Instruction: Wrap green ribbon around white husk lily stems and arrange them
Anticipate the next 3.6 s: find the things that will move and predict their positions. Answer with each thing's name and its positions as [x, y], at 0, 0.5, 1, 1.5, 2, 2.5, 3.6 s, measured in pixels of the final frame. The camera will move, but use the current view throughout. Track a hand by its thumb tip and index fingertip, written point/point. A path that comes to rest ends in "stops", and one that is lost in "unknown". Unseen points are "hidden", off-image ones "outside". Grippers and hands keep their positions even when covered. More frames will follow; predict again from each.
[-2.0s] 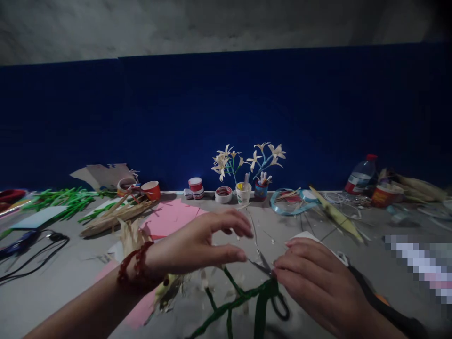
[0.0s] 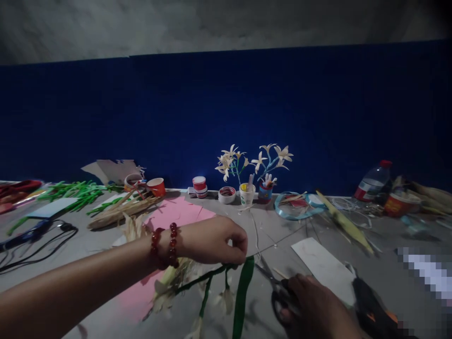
white husk lily stem with green ribbon: [218, 272] [215, 268] [219, 279] [218, 278] [226, 264] [239, 259] [244, 225]
black-handled scissors: [276, 285] [293, 297] [319, 316] [313, 310] hidden hidden [282, 235]
left hand: [242, 257]/[241, 265] [243, 258]/[243, 263] [254, 275]/[253, 277] [248, 272]/[251, 276] [247, 244]/[248, 245] [243, 245]/[241, 252] [217, 242]/[221, 242]

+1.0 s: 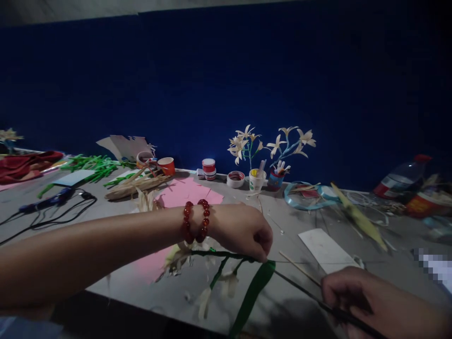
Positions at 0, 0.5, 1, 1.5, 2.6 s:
white husk lily stem with green ribbon: [230, 258] [227, 256] [236, 244] [248, 241] [256, 210]
black-handled scissors: [326, 303] [319, 297] hidden hidden [295, 223]
left hand: [265, 259]/[264, 260] [259, 255]/[261, 259] [258, 228]/[259, 229] [253, 228]/[251, 235] [228, 223]/[232, 223]
right hand: [347, 330]/[339, 319] [337, 321]/[336, 316] unknown

